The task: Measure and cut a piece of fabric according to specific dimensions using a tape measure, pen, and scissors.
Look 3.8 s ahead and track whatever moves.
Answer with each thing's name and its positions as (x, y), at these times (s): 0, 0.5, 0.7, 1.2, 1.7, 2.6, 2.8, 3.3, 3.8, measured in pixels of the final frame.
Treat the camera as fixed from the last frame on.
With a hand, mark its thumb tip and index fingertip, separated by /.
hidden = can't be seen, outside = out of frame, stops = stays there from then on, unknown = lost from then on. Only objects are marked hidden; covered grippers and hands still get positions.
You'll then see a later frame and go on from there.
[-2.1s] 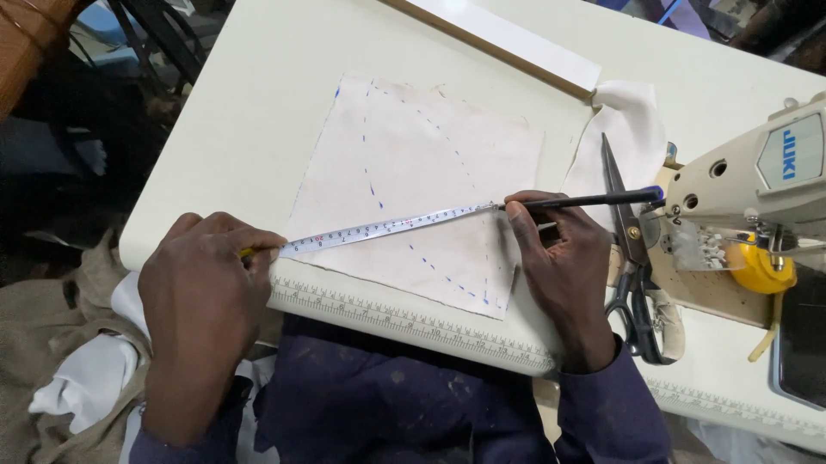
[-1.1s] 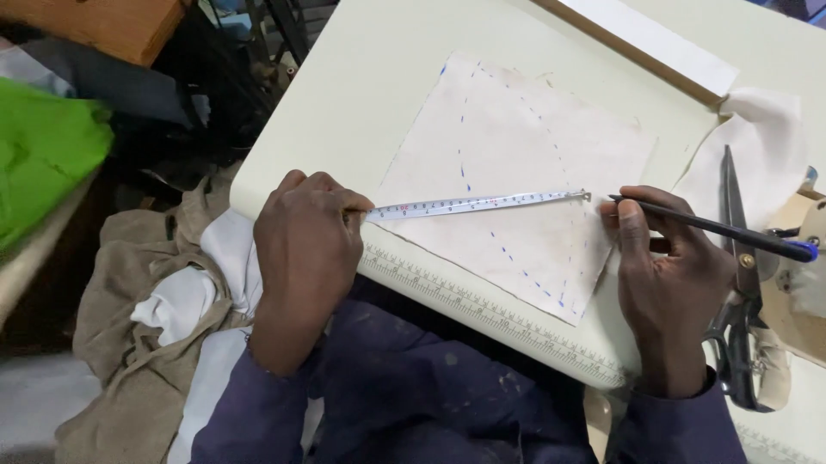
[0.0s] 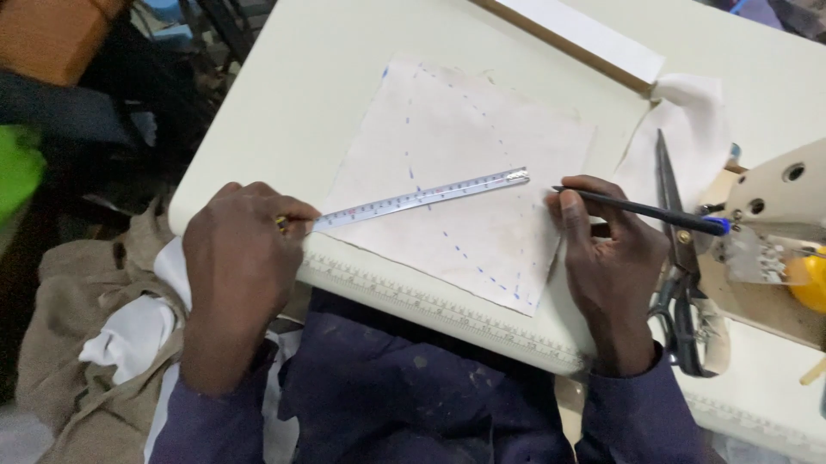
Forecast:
black pen with blue cap: (639, 209) (625, 169) (618, 173) (623, 173) (640, 172) (646, 200) (632, 147) (615, 152) (622, 149)
left hand: (304, 225)/(317, 219) (293, 223)/(314, 222) (297, 224)/(317, 222) (300, 225)/(317, 221) (297, 222)/(317, 222) (290, 215)/(311, 213) (295, 220)/(312, 214) stops
right hand: (572, 190)/(565, 184) (556, 174)/(545, 171) (549, 176)/(540, 174) (552, 176)/(545, 173) (564, 175)/(556, 172) (567, 181)/(562, 170) (558, 153)/(545, 150) (544, 158)/(535, 159) (549, 156)/(540, 158)

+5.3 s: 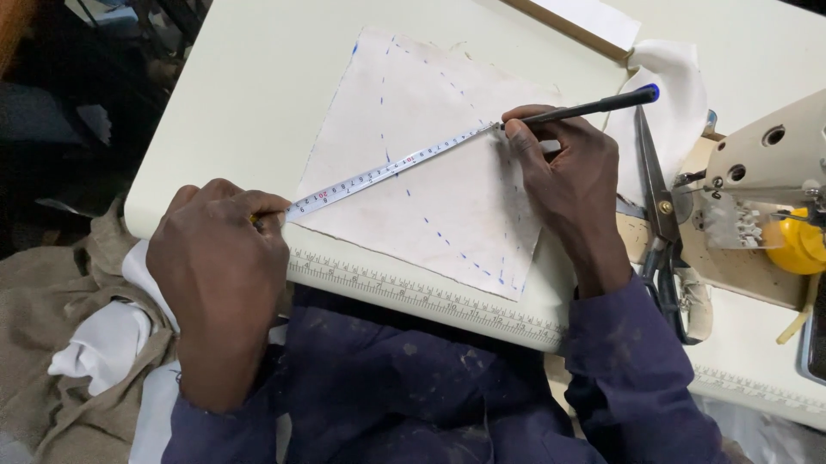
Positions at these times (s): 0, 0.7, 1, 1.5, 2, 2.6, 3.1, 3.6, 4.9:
black pen with blue cap: (580, 110) (581, 180) (582, 234) (598, 209) (573, 199) (558, 192) (609, 114) (594, 109) (542, 249)
white fabric square with blue dashed marks: (434, 157) (430, 160) (438, 170) stops
left hand: (257, 217)/(283, 208) (259, 218)/(284, 208) (256, 218)/(282, 208) (257, 219)/(282, 210) (261, 220)/(287, 217) (253, 234)/(278, 220) (256, 236)/(281, 221) (262, 222)/(287, 215) (255, 219)/(281, 213)
right hand: (511, 122)/(502, 123) (521, 155)/(518, 140) (528, 195)/(527, 174) (534, 180)/(530, 161) (537, 159)/(531, 135) (548, 159)/(558, 133) (530, 134)/(523, 127) (520, 133)/(514, 134) (507, 210)/(499, 186)

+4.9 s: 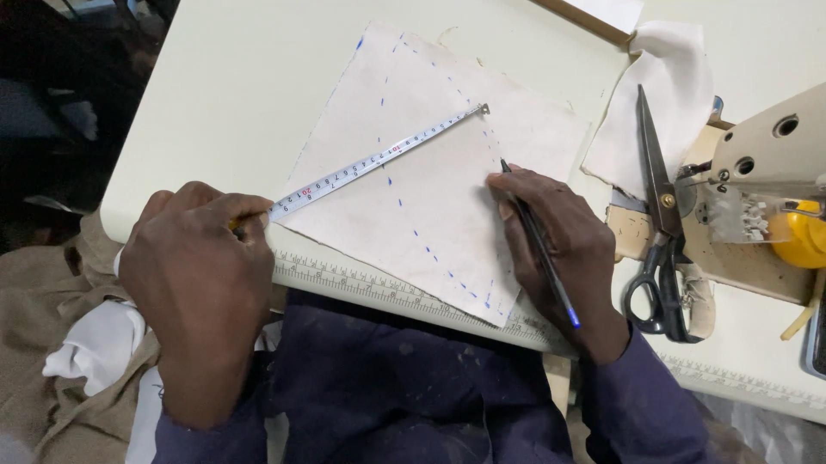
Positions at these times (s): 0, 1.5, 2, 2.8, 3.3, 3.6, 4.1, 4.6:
yellow tape measure with extended blade: (365, 165) (366, 161) (357, 153) (361, 151) (360, 152) (360, 150) (356, 142) (357, 139)
black pen with blue cap: (539, 245) (585, 72) (584, 77) (538, 59) (588, 82) (488, 236) (487, 241) hidden
left hand: (240, 217)/(268, 210) (244, 213)/(268, 201) (236, 216)/(264, 197) (238, 209)/(265, 199) (241, 209)/(264, 195) stops
right hand: (503, 204)/(494, 179) (511, 96)/(498, 98) (507, 96)/(498, 95) (494, 77)/(483, 84) (514, 78)/(496, 73) (442, 234)/(452, 180) (445, 235)/(454, 183) outside/(524, 37)

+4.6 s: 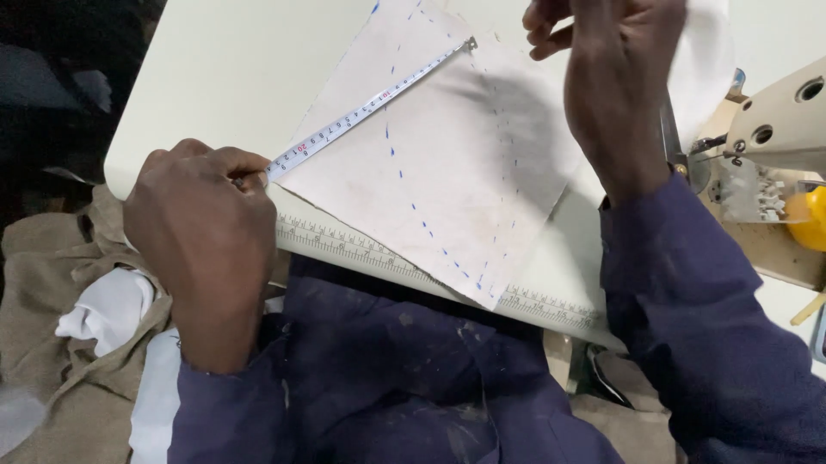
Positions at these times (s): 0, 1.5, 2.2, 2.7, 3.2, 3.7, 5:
yellow tape measure with extended blade: (361, 112) (355, 104) (355, 104) (352, 103) (342, 98) (343, 99) (330, 91)
black pen with blue cap: hidden (540, 9) (522, 9) (555, 4) (561, 1) (459, 17) hidden
left hand: (234, 181)/(264, 164) (239, 176)/(264, 162) (242, 176)/(262, 160) (238, 179)/(259, 159) (227, 179)/(251, 157) stops
right hand: outside/(539, 3) (505, 5)/(499, 31) (480, 10)/(477, 19) (487, 7)/(483, 11) (488, 4)/(486, 7) outside/(467, 25) outside/(452, 13)

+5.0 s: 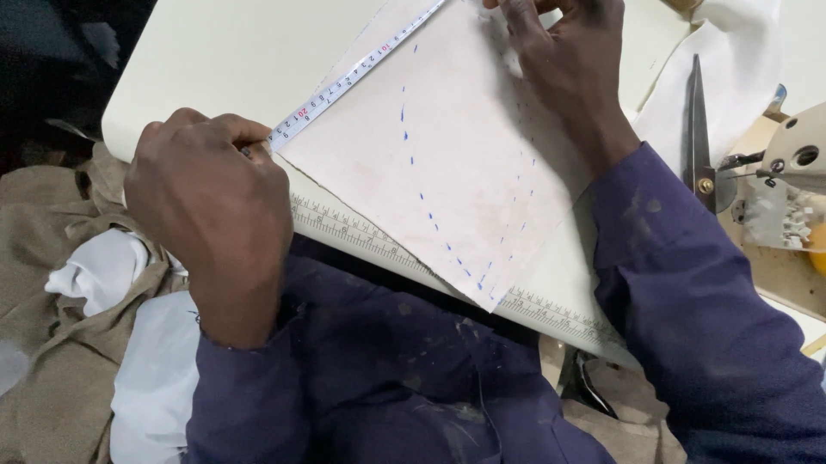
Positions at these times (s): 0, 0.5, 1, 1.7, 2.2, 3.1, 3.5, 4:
yellow tape measure with extended blade: (356, 72) (353, 75) (356, 73) (377, 92) (380, 99) (337, 95) (329, 95) (332, 103)
black pen with blue cap: hidden hidden hidden (700, 288) (683, 265) (567, 222) (543, 174) (531, 195)
white fabric square with blue dashed marks: (447, 126) (447, 126) (447, 126) (447, 126) (447, 126) (487, 141) (502, 119) (519, 125)
left hand: (234, 156)/(263, 131) (236, 153)/(262, 131) (231, 154)/(261, 135) (250, 171)/(280, 159) (258, 170)/(282, 163) (244, 214)/(247, 207) (241, 218)/(247, 207) (247, 220)/(252, 209)

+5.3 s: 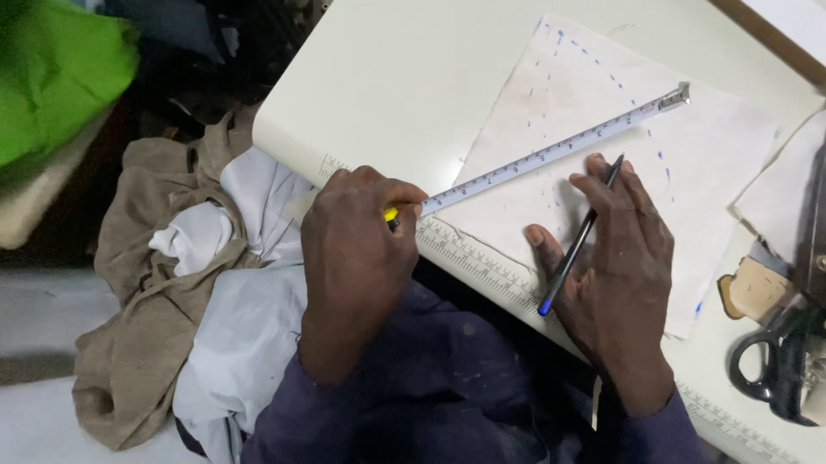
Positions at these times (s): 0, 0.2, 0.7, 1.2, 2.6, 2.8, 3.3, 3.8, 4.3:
yellow tape measure with extended blade: (537, 159) (541, 161) (534, 157) (517, 149) (446, 109) (519, 97) (559, 146) (544, 145) (540, 132)
black pen with blue cap: (582, 235) (578, 232) (573, 231) (563, 230) (485, 240) (537, 245) (567, 244) (562, 237) (556, 234)
left hand: (407, 205)/(423, 200) (411, 208)/(424, 205) (404, 204)/(422, 201) (396, 210)/(413, 199) (395, 159)/(397, 161) (414, 147)/(418, 148) (419, 159)/(426, 165) (414, 153)/(421, 158) (414, 150)/(414, 156)
right hand: (534, 229)/(577, 180) (531, 228)/(574, 178) (526, 225)/(568, 177) (519, 224)/(558, 175) (454, 240)/(463, 194) (498, 231)/(513, 186) (531, 231)/(547, 195) (525, 225)/(542, 186) (521, 224)/(538, 186)

